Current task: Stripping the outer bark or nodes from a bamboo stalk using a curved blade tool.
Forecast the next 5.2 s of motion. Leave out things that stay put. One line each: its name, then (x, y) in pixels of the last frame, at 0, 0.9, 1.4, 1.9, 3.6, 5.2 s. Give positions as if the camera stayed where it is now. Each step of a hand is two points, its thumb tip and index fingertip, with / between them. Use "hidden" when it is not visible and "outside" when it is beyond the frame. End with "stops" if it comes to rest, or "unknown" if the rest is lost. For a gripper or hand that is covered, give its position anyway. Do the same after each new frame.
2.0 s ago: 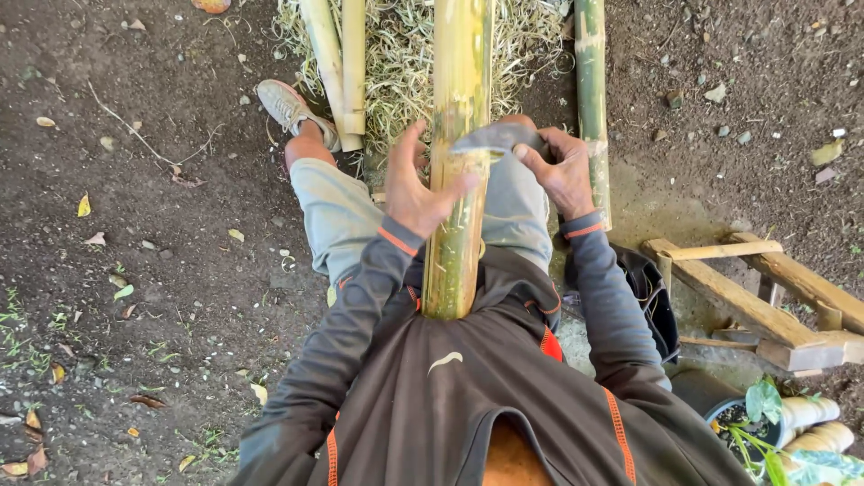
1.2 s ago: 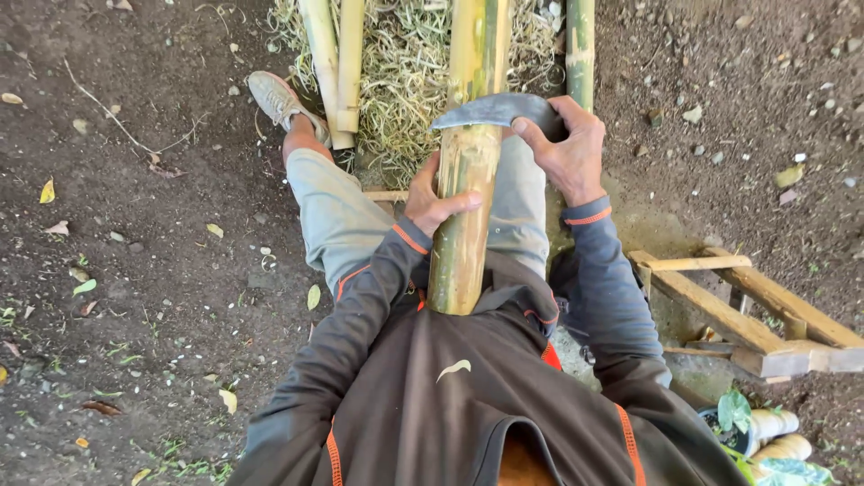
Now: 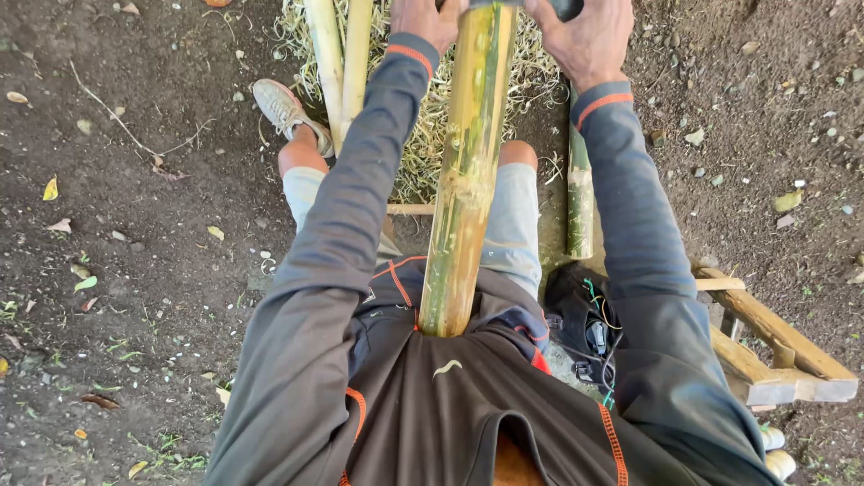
curved metal blade: (520, 3) outside outside outside (532, 4) outside
right hand: (533, 6)/outside outside unknown

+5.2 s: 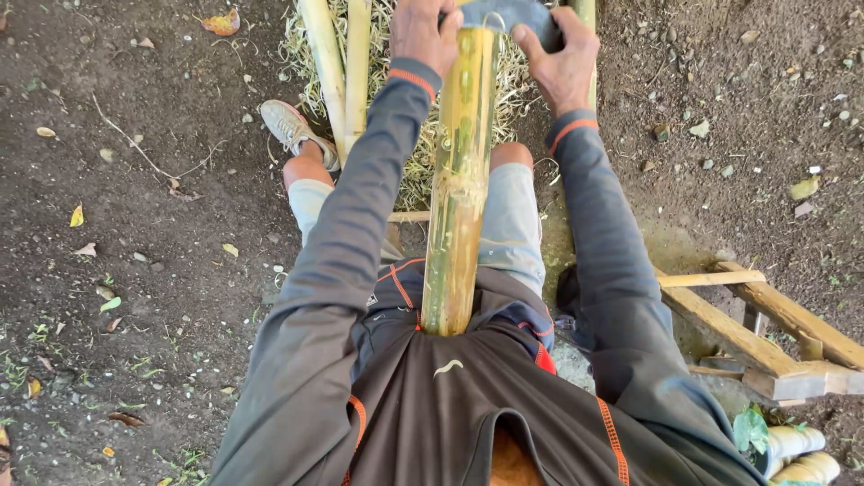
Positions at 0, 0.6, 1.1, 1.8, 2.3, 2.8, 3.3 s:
curved metal blade: (510, 15) (497, 159) (543, 2) (505, 26) (496, 139) (502, 26) (501, 168)
left hand: (457, 21)/(443, 21) (447, 167)/(436, 169) unknown
right hand: (516, 28)/(545, 26) (503, 165)/(518, 155) (512, 5)/outside (511, 38)/(535, 55) (502, 145)/(522, 147) (506, 41)/(527, 59) (515, 177)/(525, 181)

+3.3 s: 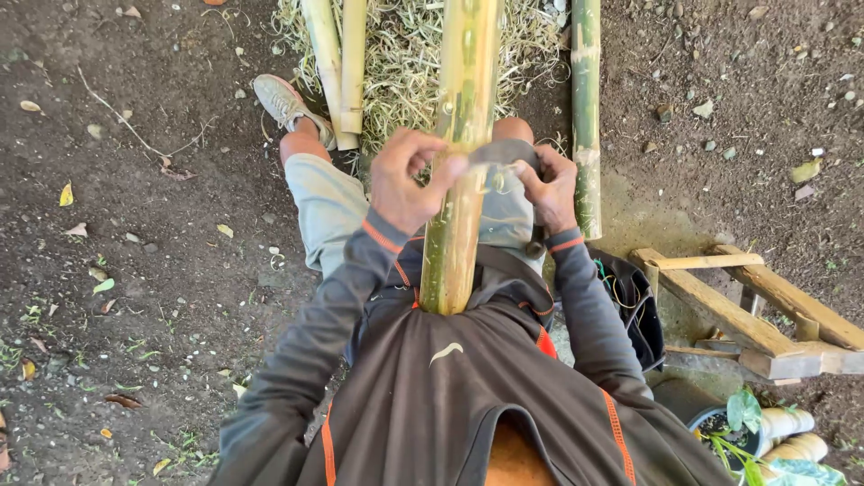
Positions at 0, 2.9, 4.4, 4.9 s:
curved metal blade: (501, 153) outside outside outside
left hand: (462, 174)/(441, 167) (444, 3)/outside unknown
right hand: (515, 162)/(524, 167) (507, 5)/outside outside outside

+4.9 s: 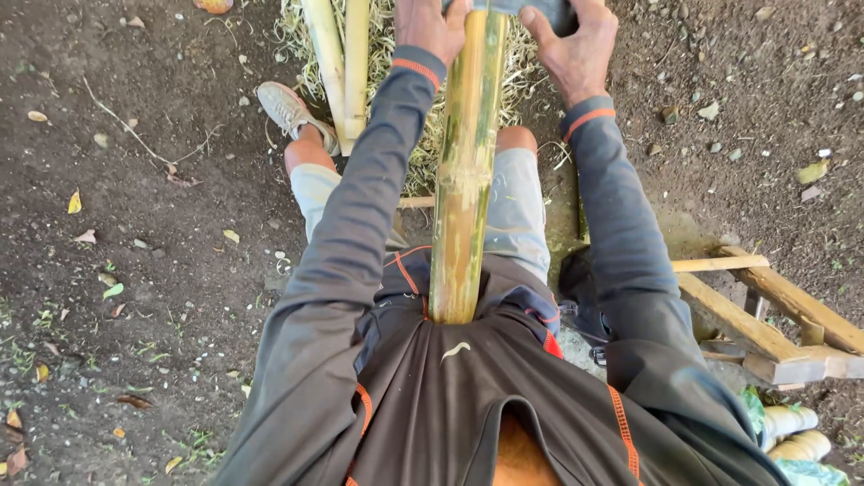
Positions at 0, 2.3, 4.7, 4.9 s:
curved metal blade: (524, 5) outside (556, 4) (535, 12)
right hand: (525, 13)/(555, 2) outside outside (535, 19)/(556, 17)

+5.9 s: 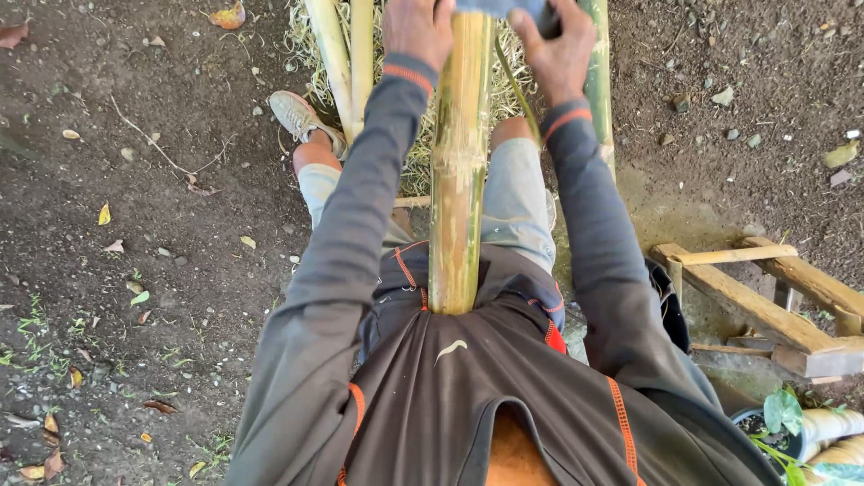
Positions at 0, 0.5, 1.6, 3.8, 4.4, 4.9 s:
curved metal blade: (508, 7) (505, 21) (543, 137) outside (476, 122) (478, 13)
thick partly peeled bamboo stalk: (459, 157) (459, 157) (462, 176) (451, 159) stops
right hand: (512, 30)/(539, 25) (512, 34)/(543, 23) (550, 159)/(545, 174) outside (485, 134)/(512, 109) (487, 27)/outside

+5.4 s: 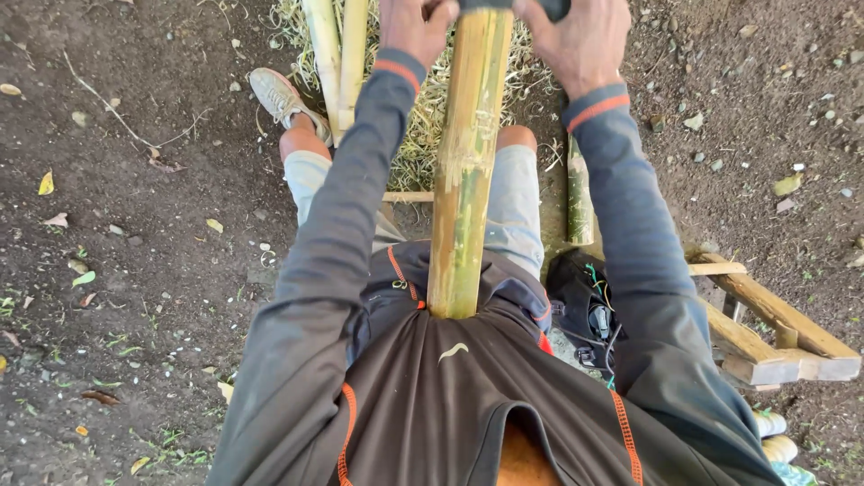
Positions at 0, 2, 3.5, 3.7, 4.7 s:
curved metal blade: hidden outside hidden hidden (514, 102)

